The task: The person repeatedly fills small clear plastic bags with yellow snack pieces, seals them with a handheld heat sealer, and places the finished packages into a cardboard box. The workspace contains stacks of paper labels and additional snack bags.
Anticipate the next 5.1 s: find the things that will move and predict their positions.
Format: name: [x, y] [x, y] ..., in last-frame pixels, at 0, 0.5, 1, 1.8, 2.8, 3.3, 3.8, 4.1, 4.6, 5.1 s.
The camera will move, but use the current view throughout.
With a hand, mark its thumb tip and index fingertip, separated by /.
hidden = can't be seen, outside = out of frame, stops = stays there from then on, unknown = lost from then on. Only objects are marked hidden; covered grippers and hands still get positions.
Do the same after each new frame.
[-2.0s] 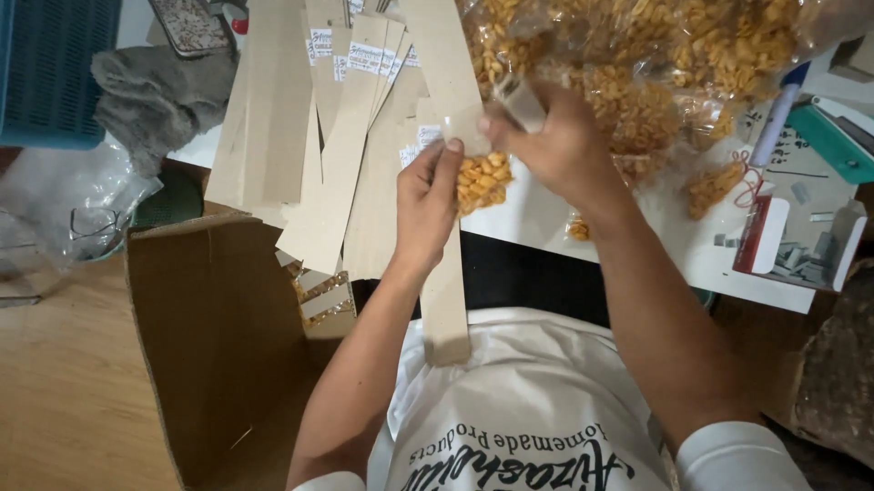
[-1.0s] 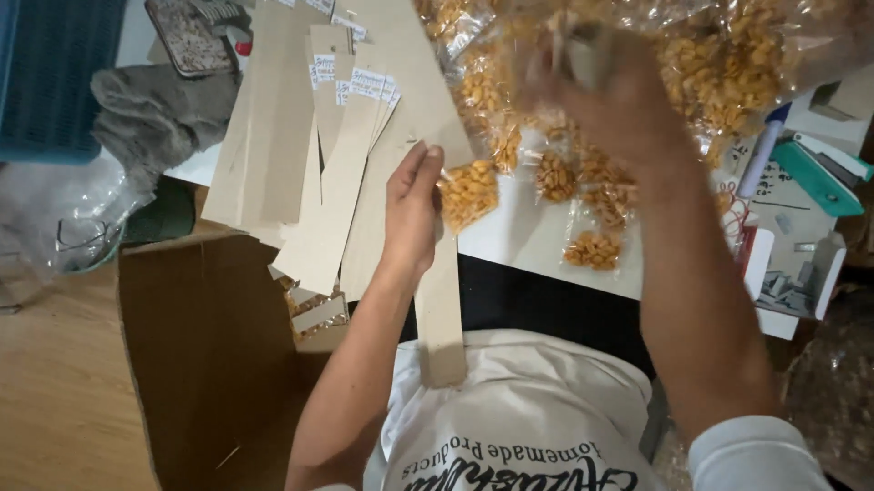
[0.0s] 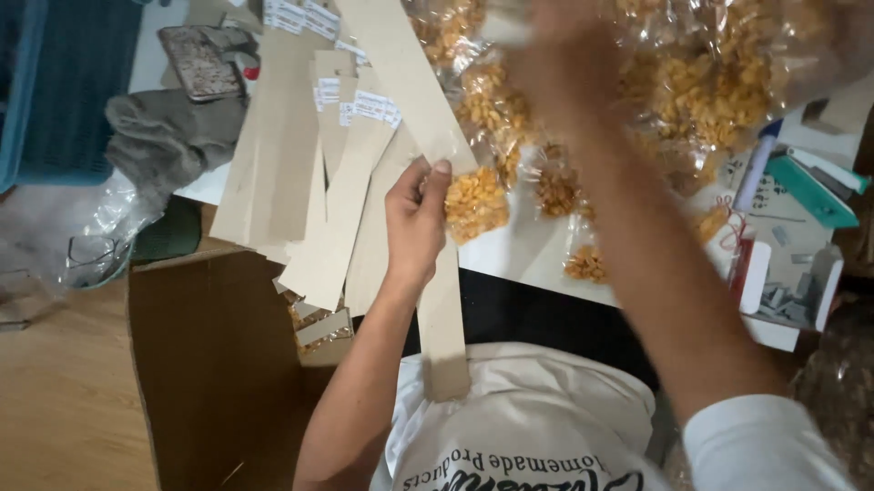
beige stapler: [507, 25] [521, 104] [489, 104] [524, 120] [519, 104] [517, 96] [473, 74] [484, 45] [477, 76] [525, 103]
labeled cardboard strip: [414, 89] [456, 94] [466, 91] [460, 102] [452, 117] [458, 110] [452, 112] [424, 124] [437, 120] [474, 111]
small bag of yellow snacks: [478, 214] [490, 219] [493, 219] [501, 247] [507, 265] [512, 266] [513, 265] [509, 275] [516, 278] [519, 281]
small bag of yellow snacks: hidden [483, 171] [490, 188] [493, 213] [498, 236] [504, 238] [503, 236] [495, 248] [505, 252] [512, 254]
small bag of yellow snacks: hidden hidden hidden [478, 172] [485, 199] [496, 212] [495, 210] [483, 222] [493, 223] [505, 229]
small bag of yellow snacks: hidden hidden hidden hidden hidden [490, 176] [486, 175] [468, 187] [478, 183] [498, 205]
left hand: [445, 163]/[449, 180] [433, 146]/[468, 139] [474, 168]/[479, 159] [448, 152]/[475, 159] [451, 163]/[442, 151] [461, 155]/[474, 168] [458, 165]/[470, 156] [433, 164]/[426, 164] [441, 164]/[427, 153] [458, 155]/[484, 157]
right hand: [506, 33]/[521, 36] [502, 132]/[508, 101] [496, 31]/[488, 69] [492, 140]/[510, 148] unknown

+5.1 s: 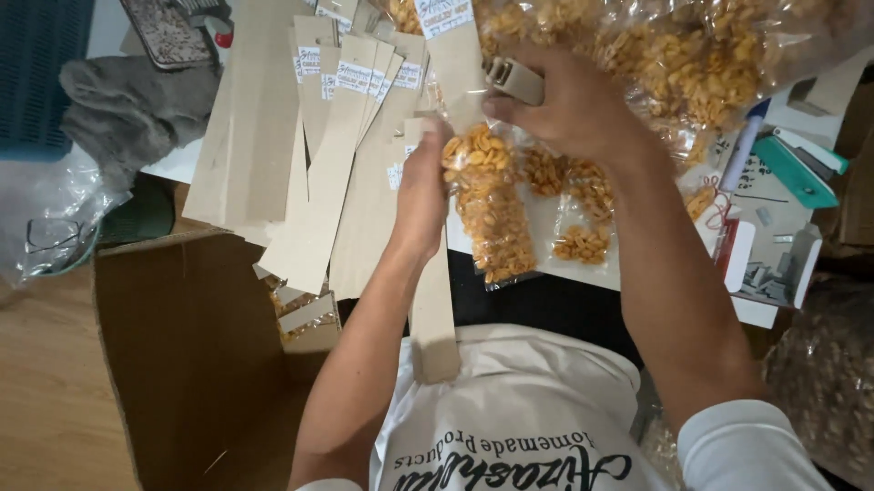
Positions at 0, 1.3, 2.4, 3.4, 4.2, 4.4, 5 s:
beige stapler: [515, 79] [585, 251] [592, 268] [585, 226] [578, 229] [535, 220] [480, 41]
labeled cardboard strip: [462, 89] [441, 100] [453, 86] [453, 86] [453, 86] [453, 86] [448, 67]
small bag of yellow snacks: [507, 265] [536, 298] hidden hidden hidden hidden [518, 257]
small bag of yellow snacks: [500, 237] [519, 257] hidden hidden hidden hidden hidden
left hand: [445, 134]/[472, 137] [442, 118]/[449, 136] [594, 228]/[613, 246] [595, 202]/[599, 206] [576, 207]/[593, 183] [512, 174]/[536, 150] [444, 156]/[424, 122]
right hand: [483, 111]/[484, 65] [551, 275]/[546, 231] [539, 362]/[566, 314] [685, 255]/[688, 239] [663, 261]/[670, 204] [551, 226]/[558, 181] [458, 58]/[465, 30]

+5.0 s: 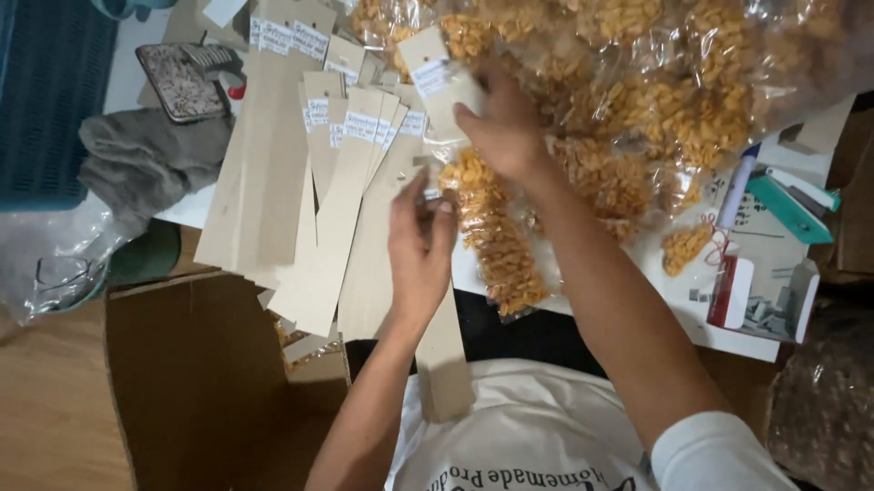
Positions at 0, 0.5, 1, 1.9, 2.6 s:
beige stapler: [478, 93] [597, 50] [545, 106] [537, 112] [537, 96]
labeled cardboard strip: [448, 116] [466, 121] [490, 118] [515, 122] [483, 121]
small bag of yellow snacks: [520, 296] [521, 296] [527, 300] [543, 304] [537, 310]
small bag of yellow snacks: hidden hidden [528, 170] [522, 203] [509, 222]
left hand: [446, 206]/[427, 172] [465, 156]/[467, 148] [467, 144]/[489, 140] [512, 179]/[520, 170] [451, 139]/[487, 136]
right hand: [457, 109]/[463, 83] [607, 69]/[613, 46] [520, 127]/[534, 107] [564, 50]/[524, 87] [506, 120]/[519, 116]

